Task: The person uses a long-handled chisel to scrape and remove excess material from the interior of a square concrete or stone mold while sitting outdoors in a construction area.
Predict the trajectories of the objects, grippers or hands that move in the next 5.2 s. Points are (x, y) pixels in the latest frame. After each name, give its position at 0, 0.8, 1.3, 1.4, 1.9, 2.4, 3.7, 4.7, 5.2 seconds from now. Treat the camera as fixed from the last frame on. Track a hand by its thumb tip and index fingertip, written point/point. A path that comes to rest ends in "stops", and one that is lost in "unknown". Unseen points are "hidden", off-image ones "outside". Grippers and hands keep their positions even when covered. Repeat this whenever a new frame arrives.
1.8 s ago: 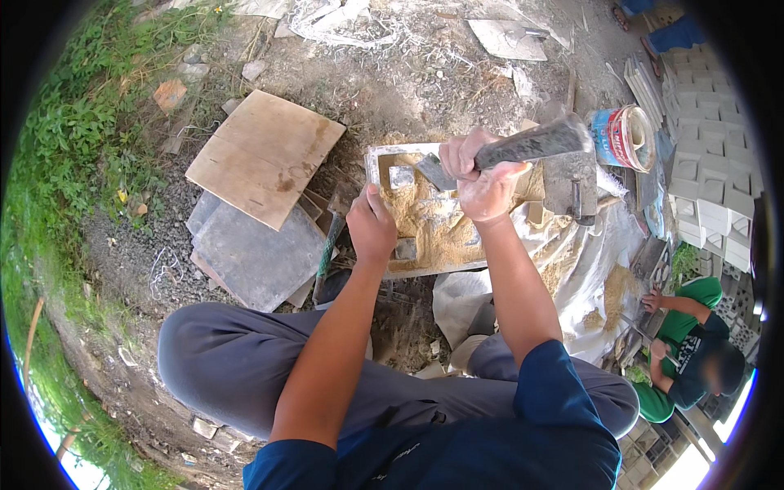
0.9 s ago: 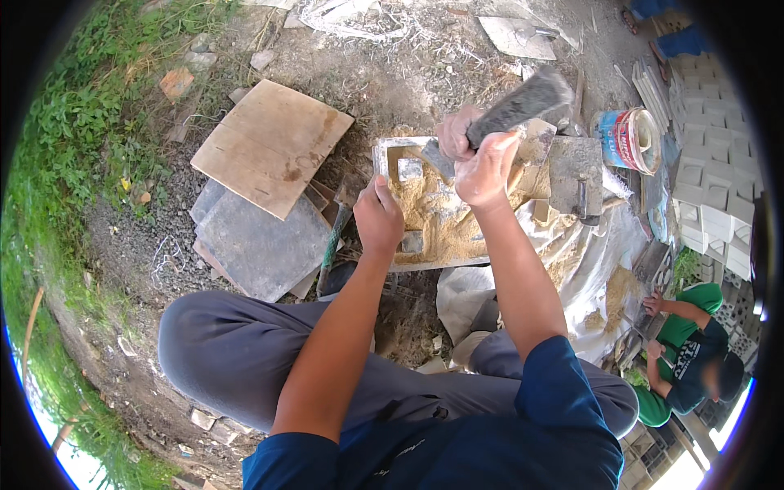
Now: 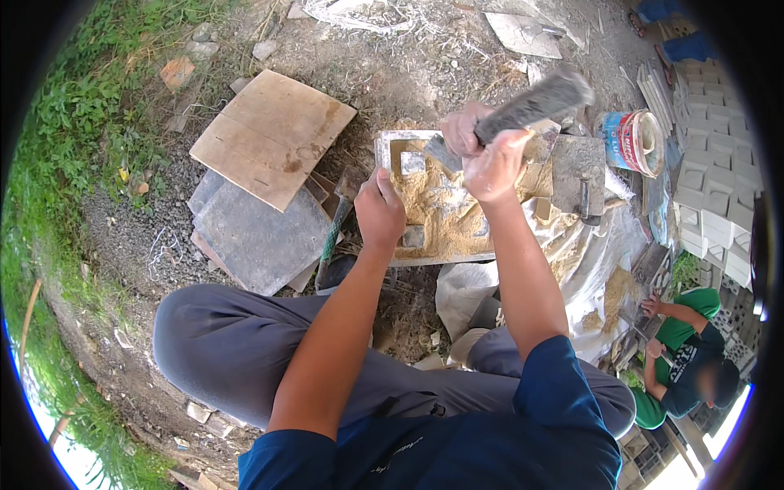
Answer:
long-handled flat metal chisel: (483, 132) (507, 165) (525, 165) (506, 167) (524, 167) (518, 171) (487, 142) (475, 193) (464, 171)
left hand: (385, 171)/(390, 185) (387, 172)/(393, 184) (387, 173)/(393, 174) (387, 173)/(391, 170) (390, 173)/(392, 168) (389, 174)/(389, 166) (388, 171)/(392, 166) (392, 196)/(395, 198) (398, 204)/(396, 210)
right hand: (527, 136)/(479, 150) (564, 193)/(498, 163) (576, 191)/(518, 161) (557, 187)/(503, 162) (576, 189)/(518, 166) (565, 191)/(510, 166) (514, 147)/(479, 151) (536, 194)/(474, 175) (507, 137)/(469, 158)

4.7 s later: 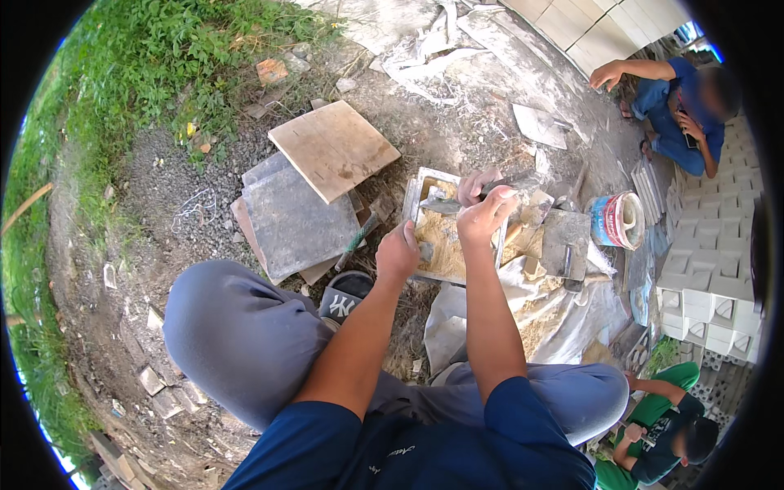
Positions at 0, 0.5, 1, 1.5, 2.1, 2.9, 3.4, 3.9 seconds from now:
long-handled flat metal chisel: (475, 196) (470, 187) (492, 207) (471, 199) (458, 187) (459, 182) (465, 189) (459, 186)
right hand: (513, 190)/(476, 191) (500, 163)/(474, 183) (542, 187)/(515, 211) (485, 162)/(484, 198) (471, 155)/(473, 194) (447, 150)/(458, 182) (461, 159)/(466, 190) (450, 155)/(456, 186)

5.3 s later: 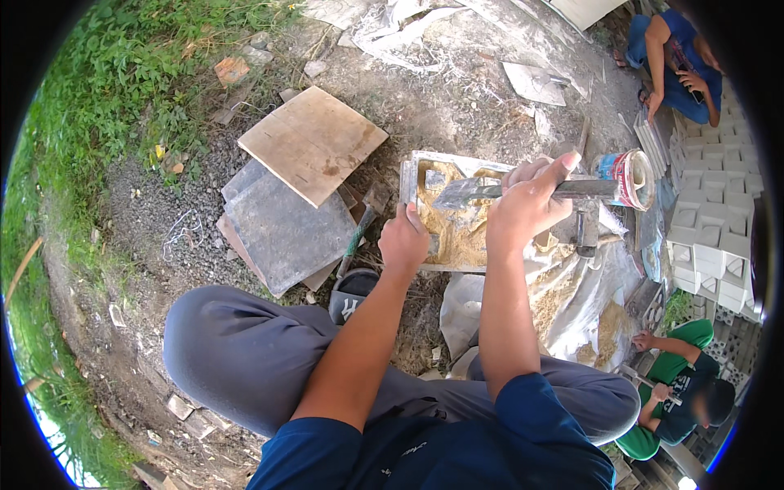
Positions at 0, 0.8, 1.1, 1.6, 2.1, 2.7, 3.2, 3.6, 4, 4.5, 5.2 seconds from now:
long-handled flat metal chisel: (512, 190) (580, 261) (563, 275) (541, 271) (574, 257) (567, 219) (564, 215) (555, 215) (567, 224) (564, 223) (557, 213)
right hand: (565, 150)/(533, 182) (650, 254)/(620, 276) (630, 277)/(601, 292) (607, 285)/(585, 294) (659, 262)/(621, 265) (642, 182)/(613, 223) (630, 171)/(604, 213) (623, 167)/(599, 212) (622, 177)/(599, 217) (622, 181)/(599, 219) (619, 172)/(599, 215)

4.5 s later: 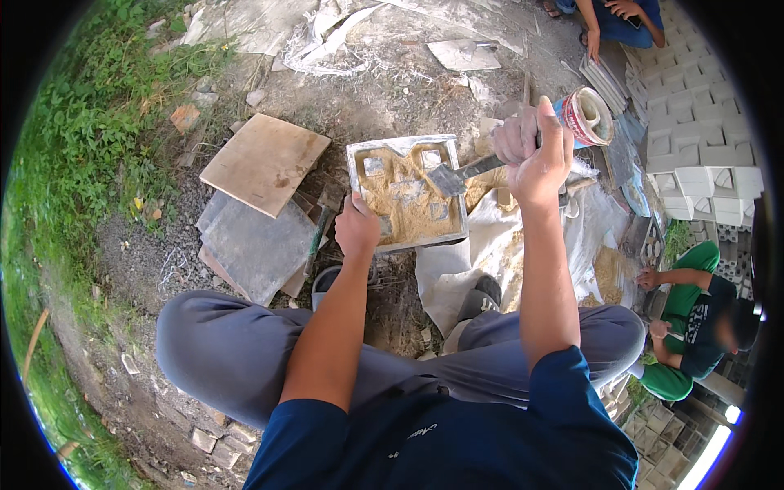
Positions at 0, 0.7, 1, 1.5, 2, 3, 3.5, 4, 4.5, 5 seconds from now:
long-handled flat metal chisel: (488, 163) (473, 153) (474, 150) (460, 140) (414, 132) (422, 137) (423, 136) (395, 121) stops
right hand: (536, 103)/(525, 148) (524, 92)/(519, 142) (522, 87)/(516, 138) (496, 78)/(497, 127) (410, 76)/(440, 125) (448, 76)/(461, 128) (447, 66)/(444, 121) (378, 43)/(380, 85) (365, 41)/(381, 83) (363, 49)/(381, 88)

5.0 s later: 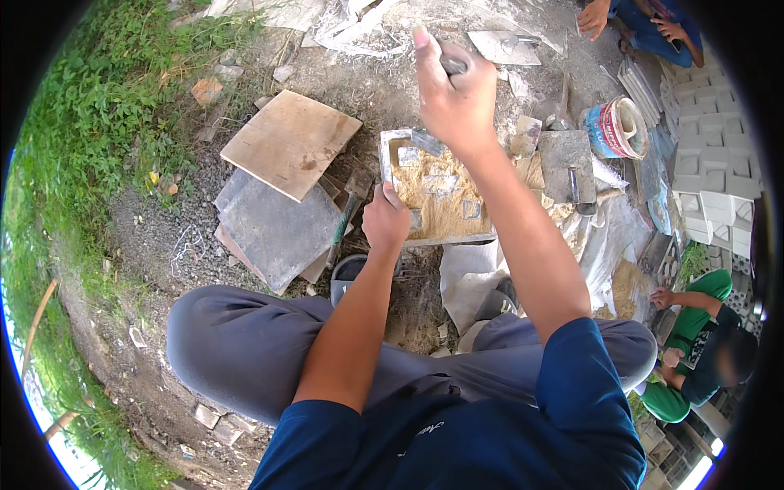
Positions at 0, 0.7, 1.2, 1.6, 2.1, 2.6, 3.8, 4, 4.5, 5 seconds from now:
long-handled flat metal chisel: (436, 122) (434, 127) (433, 126) (484, 168) (500, 201) (480, 205) (522, 156) (518, 142) (524, 158) (523, 153)
left hand: (386, 186)/(388, 195) (386, 187)/(389, 194) (388, 185)/(390, 193) (386, 184)/(386, 189) (385, 184)/(385, 190) (382, 183)/(382, 188) (379, 186)/(376, 196) (378, 188)/(378, 201) (378, 197)/(380, 210) (378, 198)/(381, 211)
right hand: (410, 37)/(424, 82) (414, 39)/(424, 82) (410, 59)/(415, 93) (515, 169)/(517, 169) (559, 224)/(544, 213) (495, 229)/(508, 243) (517, 133)/(516, 139) (499, 115)/(518, 151) (522, 151)/(541, 183) (530, 137)/(545, 177)

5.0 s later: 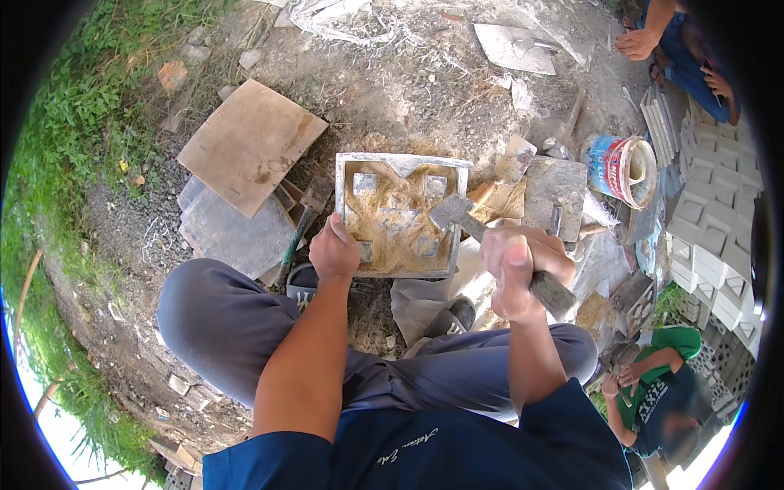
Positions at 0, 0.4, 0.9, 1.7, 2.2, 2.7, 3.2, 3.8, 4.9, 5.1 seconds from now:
long-handled flat metal chisel: (490, 243) (491, 240) (494, 257) (478, 269) (449, 291) (410, 311) (412, 314) (436, 285) (509, 262) (503, 252)
left hand: (340, 214)/(345, 222) (338, 215)/(342, 223) (340, 213)/(344, 221) (341, 212)/(345, 220) (342, 211)/(345, 221) (343, 212)/(346, 221) (341, 213)/(346, 221) (342, 211)/(346, 218) (397, 290)/(398, 259) unknown
right hand: (503, 233)/(510, 271) (506, 220)/(509, 261) (511, 238)/(513, 276) (503, 263)/(501, 293) (441, 295)/(458, 314) (380, 349)/(415, 352) (388, 368)/(415, 356) (473, 316)/(471, 323) (579, 261)/(559, 275) (569, 258)/(554, 269)

